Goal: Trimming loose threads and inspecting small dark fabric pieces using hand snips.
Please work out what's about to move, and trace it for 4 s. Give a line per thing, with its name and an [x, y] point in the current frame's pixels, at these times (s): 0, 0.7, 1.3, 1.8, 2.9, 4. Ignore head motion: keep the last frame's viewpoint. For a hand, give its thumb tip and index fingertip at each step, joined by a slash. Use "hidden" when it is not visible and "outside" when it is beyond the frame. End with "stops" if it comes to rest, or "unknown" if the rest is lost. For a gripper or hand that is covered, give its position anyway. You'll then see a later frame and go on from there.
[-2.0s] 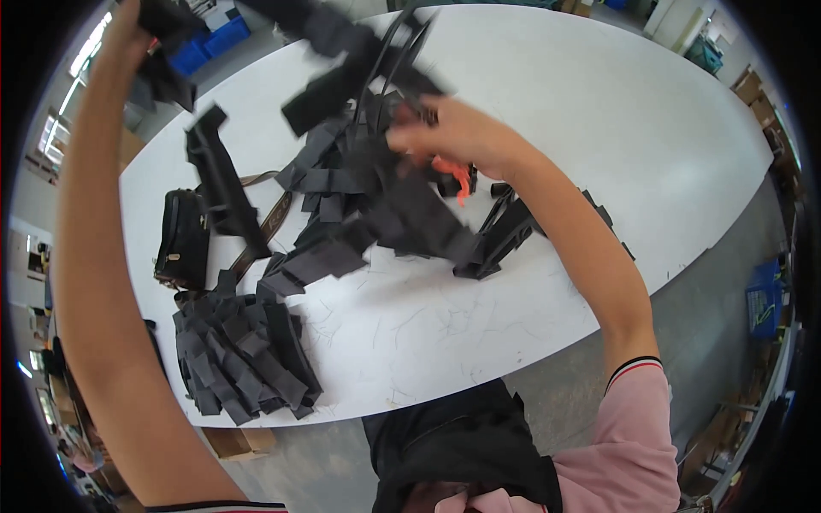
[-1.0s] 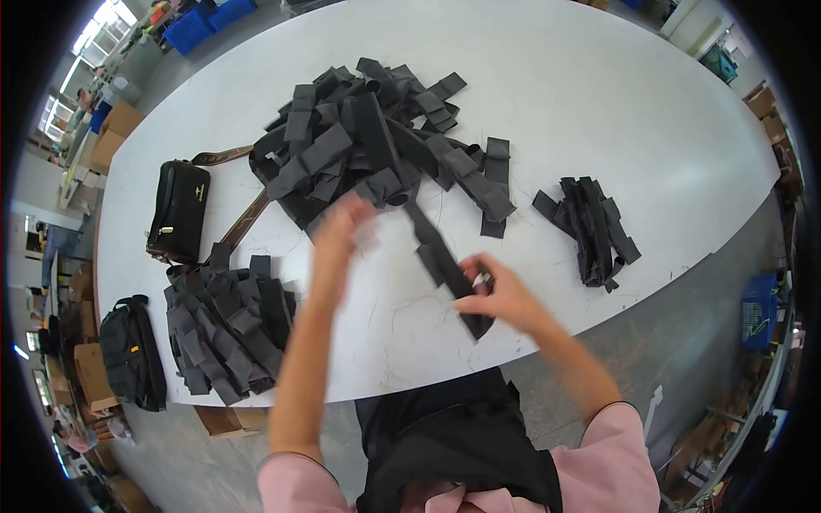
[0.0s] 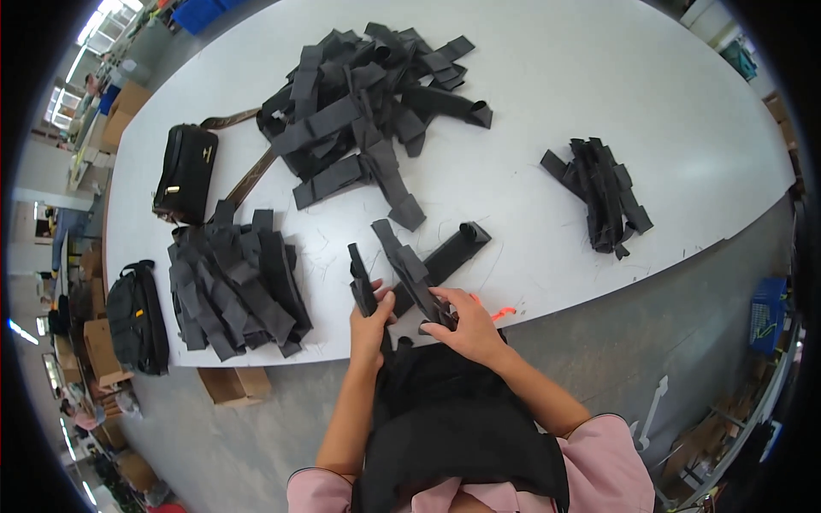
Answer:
thread snips with orange cord: [457, 312] [442, 282] [469, 302] [394, 348] [377, 313] [408, 436]
bundle of dark fabric strips: [366, 292] [389, 280] [378, 338] [366, 347] [353, 370] [372, 364]
dark fabric strip: [444, 259] [444, 259] [444, 259] [444, 259] [368, 280] [377, 367]
left hand: [388, 295]/[385, 286] [400, 319]/[417, 277] [379, 350]/[398, 332] [372, 358]/[376, 330] [366, 383]/[367, 350] [362, 371]/[391, 350]
right hand: [429, 324]/[435, 287] [430, 280]/[409, 298] [454, 310]/[444, 305] [394, 347]/[379, 329] [376, 323]/[369, 318] [412, 428]/[393, 418]

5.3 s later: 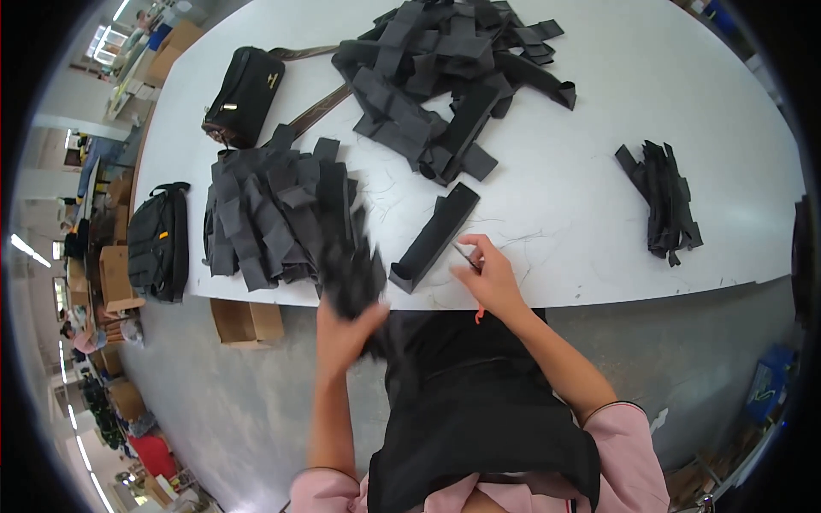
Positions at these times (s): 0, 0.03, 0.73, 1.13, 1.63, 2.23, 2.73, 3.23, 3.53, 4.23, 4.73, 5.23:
thread snips with orange cord: [468, 259] [476, 255] [470, 304] [412, 258] [427, 256] [410, 241] [534, 197] [573, 336] [462, 387] [433, 263] [413, 262] [423, 211]
bundle of dark fabric strips: [359, 295] [371, 252] [392, 323] [390, 326] [393, 327] [393, 327] [378, 327] [417, 304] [432, 312] [387, 316] [392, 315] [384, 319]
dark fabric strip: [435, 236] [435, 236] [435, 236] [404, 223] [401, 226] [395, 220] [477, 196] [509, 272] hidden hidden hidden hidden
left hand: [390, 312]/[370, 271] [395, 278]/[369, 239] [402, 321]/[408, 312] [405, 328]/[407, 315] [409, 329]/[408, 316] [413, 331]/[408, 319] [398, 332]/[395, 315] [435, 302]/[436, 294] [441, 311]/[443, 297] [389, 325]/[384, 297] [395, 328]/[384, 298] [392, 330]/[390, 298]
right hand: [459, 269]/[462, 248] [459, 262]/[463, 242] [462, 304]/[457, 291] [419, 269]/[409, 257] [427, 265]/[418, 256] [410, 257]/[412, 232] [516, 218]/[514, 206] [542, 338]/[543, 326] [472, 384]/[465, 372] [442, 267]/[435, 255] [423, 269]/[417, 262] [429, 218]/[433, 203]

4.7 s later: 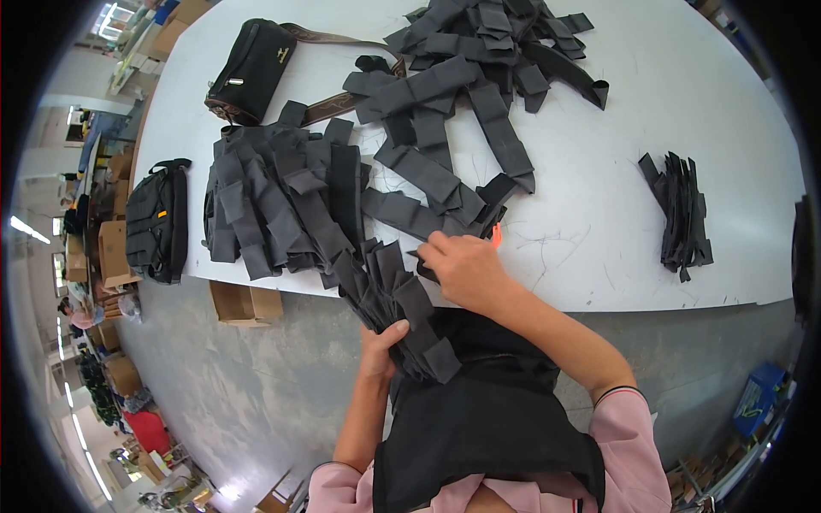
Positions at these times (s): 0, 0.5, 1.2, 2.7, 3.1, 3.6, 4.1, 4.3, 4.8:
thread snips with orange cord: [426, 256] [438, 202] [594, 122] [558, 300] [481, 361] [448, 348] [461, 235] [459, 236] [453, 245]
bundle of dark fabric strips: [400, 310] [393, 314] [418, 284] [431, 287] [458, 273] [432, 268] [405, 270] [408, 271] [379, 286]
dark fabric strip: hidden hidden hidden [556, 234] [475, 279] hidden hidden hidden hidden
left hand: [404, 325]/[392, 291] [401, 327]/[399, 292] [415, 293]/[419, 269] [438, 289]/[438, 269] [465, 276]/[457, 257] [429, 283]/[437, 265] [415, 279]/[402, 254] [417, 285]/[405, 258] [391, 299]/[378, 266]
right hand: [437, 265]/[431, 257] [444, 210]/[448, 195] [578, 109]/[571, 117] [563, 293]/[557, 289] [497, 341]/[495, 343] [440, 340]/[431, 343] [467, 247]/[472, 231] [452, 244]/[455, 232] [455, 257]/[457, 246]

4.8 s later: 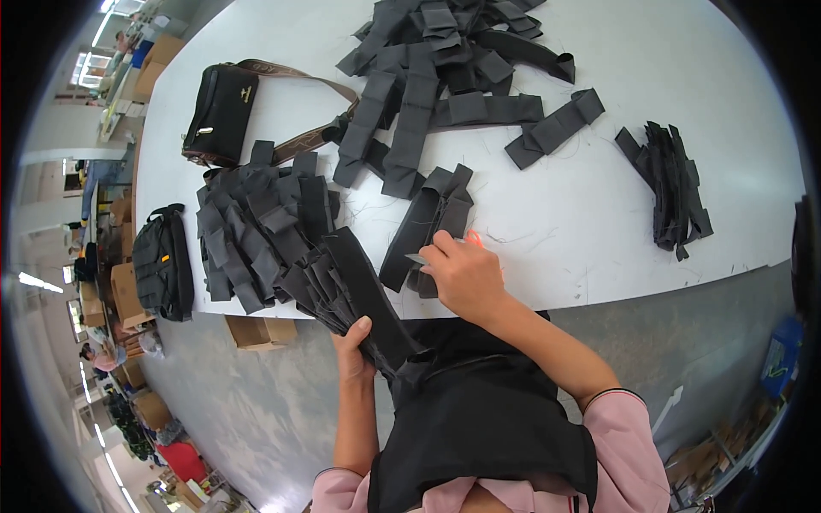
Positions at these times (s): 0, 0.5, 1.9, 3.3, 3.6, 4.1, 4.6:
thread snips with orange cord: [423, 260] [414, 279] [528, 289] [481, 338] [490, 325] [430, 333] [410, 351]
bundle of dark fabric strips: [359, 308] [349, 314] [398, 309] [404, 311] [364, 341] [355, 351] [354, 355]
dark fabric strip: [449, 224] [438, 230] [483, 285] hidden hidden hidden hidden
left hand: [370, 319]/[359, 288] [357, 328]/[343, 298] [389, 328]/[418, 292] [390, 335]/[401, 297] [348, 357]/[378, 318] [331, 367]/[353, 324] [327, 371]/[356, 325]
right hand: [427, 272]/[427, 261] [426, 285]/[422, 274] [500, 300]/[509, 276] [460, 341]/[464, 323] [467, 335]/[467, 315] [433, 341]/[419, 332] [420, 349]/[413, 344]

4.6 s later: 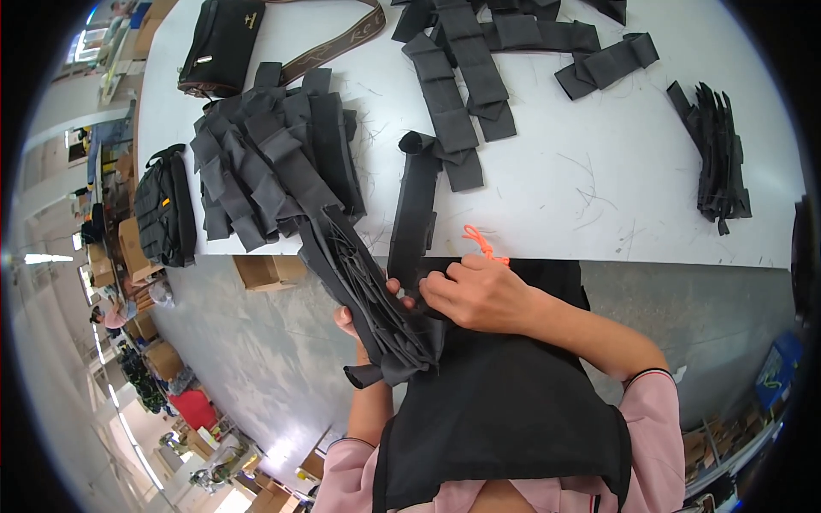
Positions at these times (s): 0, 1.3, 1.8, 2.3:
thread snips with orange cord: [434, 295] [423, 281] [409, 201] [430, 116]
bundle of dark fabric strips: [368, 298] [356, 305] [351, 321] [373, 299]
dark fabric strip: [413, 215] [412, 228] [408, 246] [452, 192]
left hand: [335, 316]/[372, 262] [324, 325]/[356, 267] [333, 347]/[349, 285] [347, 325]/[381, 261]
right hand: [445, 293]/[437, 286] [438, 290]/[434, 282] [417, 198]/[400, 186] [449, 120]/[443, 114]

